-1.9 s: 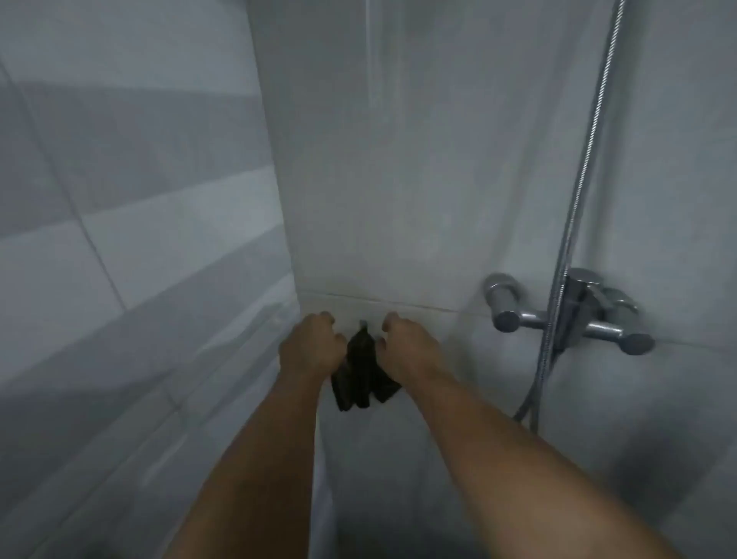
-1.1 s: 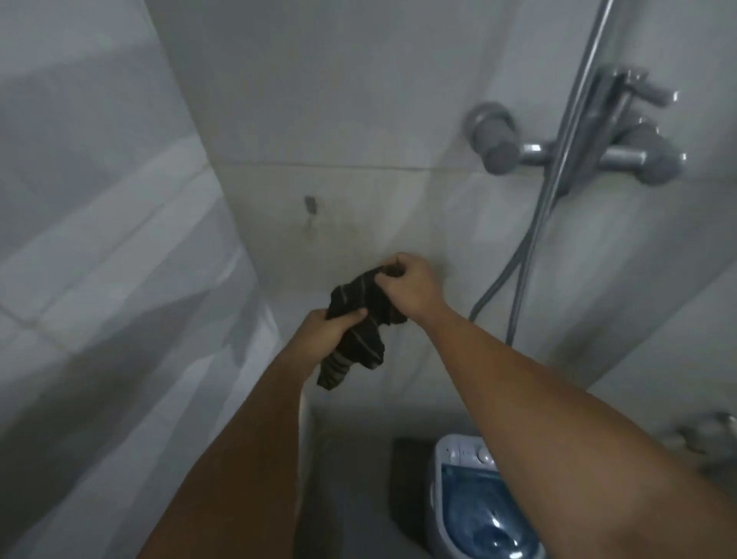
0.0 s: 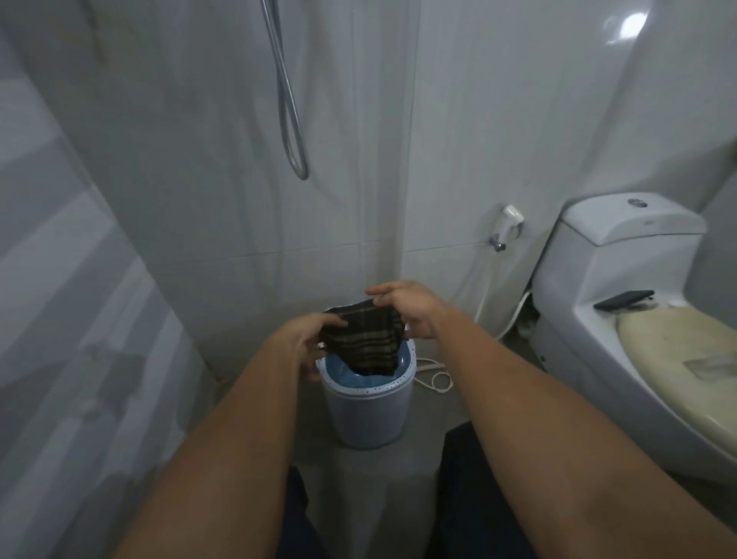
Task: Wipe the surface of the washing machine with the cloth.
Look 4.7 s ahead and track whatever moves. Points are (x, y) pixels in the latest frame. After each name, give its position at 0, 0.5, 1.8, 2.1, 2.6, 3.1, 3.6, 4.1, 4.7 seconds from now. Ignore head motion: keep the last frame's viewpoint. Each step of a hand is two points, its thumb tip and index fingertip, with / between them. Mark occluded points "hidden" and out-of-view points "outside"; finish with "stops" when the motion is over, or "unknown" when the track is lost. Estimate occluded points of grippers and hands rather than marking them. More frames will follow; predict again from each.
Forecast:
dark plaid cloth: (363, 338) (357, 330) (342, 353) (337, 290) (324, 316) (325, 313) (322, 318) (329, 322) (341, 300)
left hand: (350, 330)/(347, 335) (340, 303)/(339, 308) (329, 329)/(327, 340) (306, 349)/(307, 370) (317, 357)/(321, 353) (318, 360)/(321, 354) stops
right hand: (380, 307)/(367, 298) (383, 328)/(381, 321) (349, 345)/(346, 350) (343, 292)/(342, 285) (336, 335)/(325, 312) (337, 333)/(326, 309) (339, 339)/(324, 316) (340, 340)/(330, 316) (347, 318)/(346, 297)

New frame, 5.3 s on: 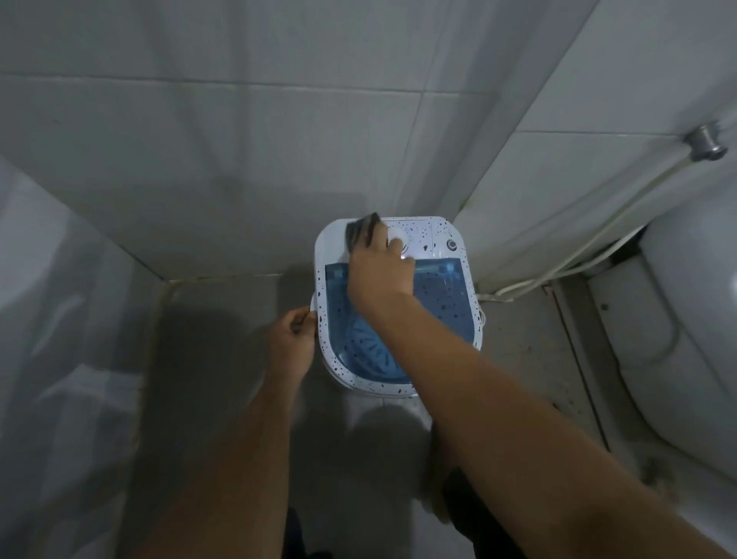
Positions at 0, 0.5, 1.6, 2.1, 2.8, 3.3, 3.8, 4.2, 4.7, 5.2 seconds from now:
dark plaid cloth: (362, 232) (328, 222) (414, 222) (418, 257) (446, 216) (442, 230) (455, 233) (480, 308) (465, 251) (479, 344)
right hand: (367, 270)/(373, 234) (343, 258)/(330, 218) (431, 239)/(417, 221) (438, 290)/(419, 256) (459, 237)/(455, 215) (455, 259)/(446, 226) (459, 233)/(455, 227) (484, 337)/(484, 307) (467, 268)/(459, 247) (475, 370)/(479, 336)

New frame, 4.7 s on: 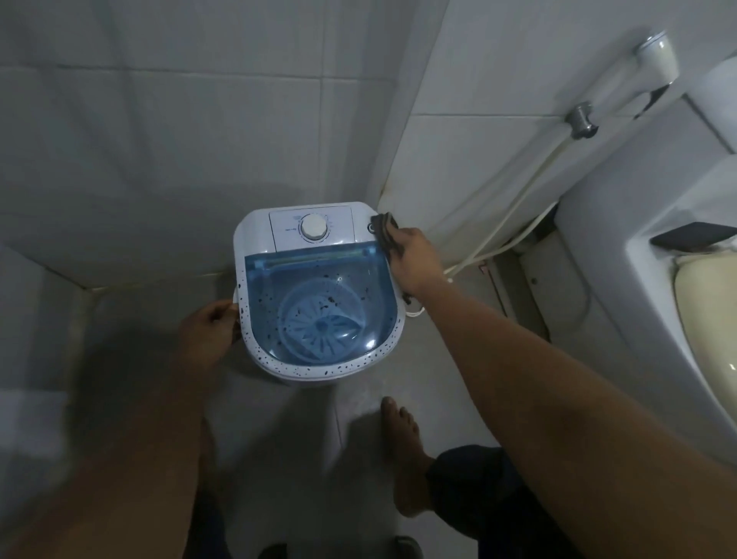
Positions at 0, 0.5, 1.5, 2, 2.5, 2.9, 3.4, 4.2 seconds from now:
dark plaid cloth: (386, 233) (399, 320) (339, 380) (282, 380) (284, 374) (288, 381) (264, 374) (228, 284)
right hand: (388, 249)/(380, 230) (397, 345)/(399, 313) (348, 413)/(336, 380) (295, 419)/(277, 384) (301, 404)/(282, 377) (317, 405)/(286, 382) (292, 399)/(259, 374) (240, 296)/(232, 277)

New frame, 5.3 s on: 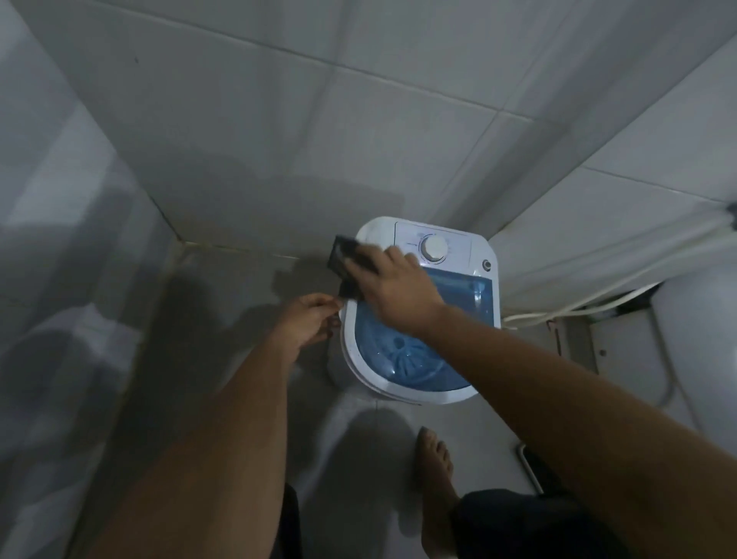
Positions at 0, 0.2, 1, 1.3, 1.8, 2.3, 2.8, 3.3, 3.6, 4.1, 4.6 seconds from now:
dark plaid cloth: (348, 263) (377, 238) (368, 217) (348, 249) (345, 246) (364, 371) (337, 350) (406, 263) (376, 339) (385, 305) (446, 326)
right hand: (368, 288)/(351, 258) (388, 239)/(381, 210) (370, 223)/(374, 212) (365, 264)/(352, 230) (361, 253)/(353, 232) (384, 385)/(358, 365) (360, 366)/(336, 353) (415, 273)/(418, 245) (396, 361)/(382, 330) (394, 336)/(390, 298) (463, 346)/(469, 318)

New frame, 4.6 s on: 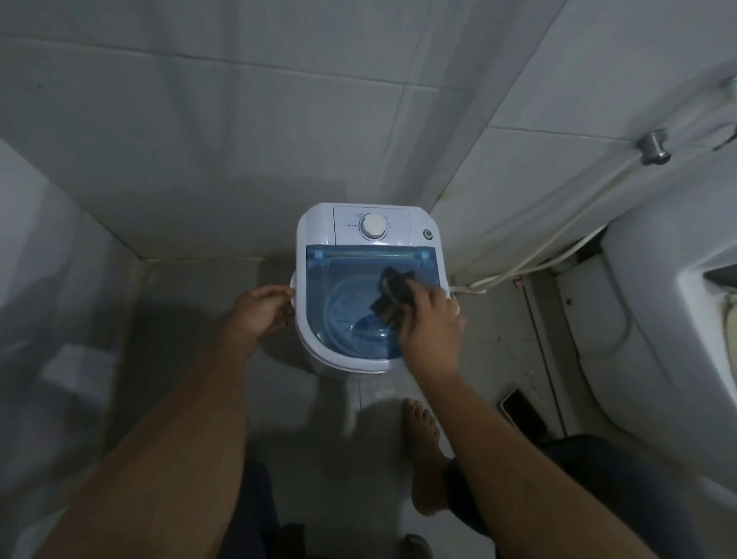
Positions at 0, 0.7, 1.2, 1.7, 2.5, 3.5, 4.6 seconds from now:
dark plaid cloth: (394, 296) (370, 332) (433, 319) (414, 262) (303, 287) (326, 280) (391, 352)
right hand: (411, 312)/(414, 285) (375, 364)/(372, 332) (438, 345)/(439, 321) (425, 279)/(430, 261) (323, 305)/(308, 283) (326, 281)/(302, 266) (377, 355)/(380, 341)

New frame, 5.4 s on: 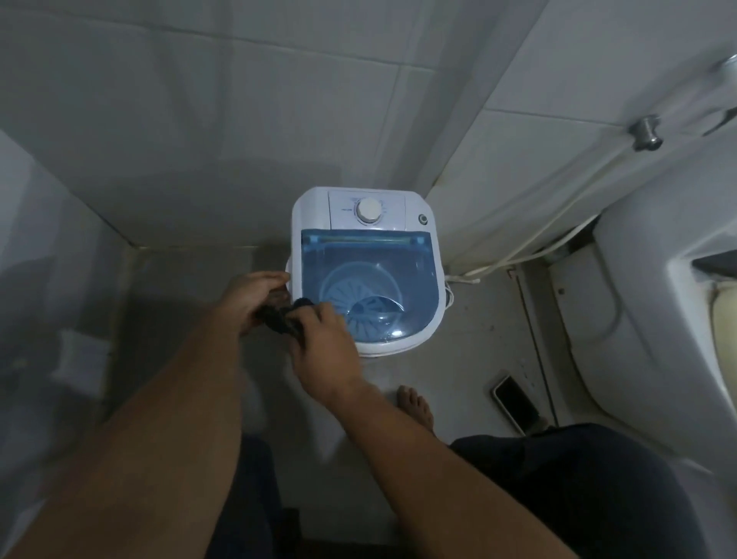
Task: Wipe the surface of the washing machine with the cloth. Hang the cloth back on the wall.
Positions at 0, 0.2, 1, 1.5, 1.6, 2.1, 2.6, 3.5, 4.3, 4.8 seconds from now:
dark plaid cloth: (287, 318) (333, 234) (273, 335) (435, 265) (489, 212) hidden hidden hidden hidden hidden
left hand: (289, 281)/(292, 279) (288, 280)/(294, 279) (244, 287)/(263, 287) (439, 212)/(428, 204) (485, 141)/(465, 114) unknown
right hand: (294, 338)/(294, 317) (322, 228)/(332, 207) (285, 343)/(280, 324) (439, 206)/(435, 164) (526, 134)/(534, 51) unknown

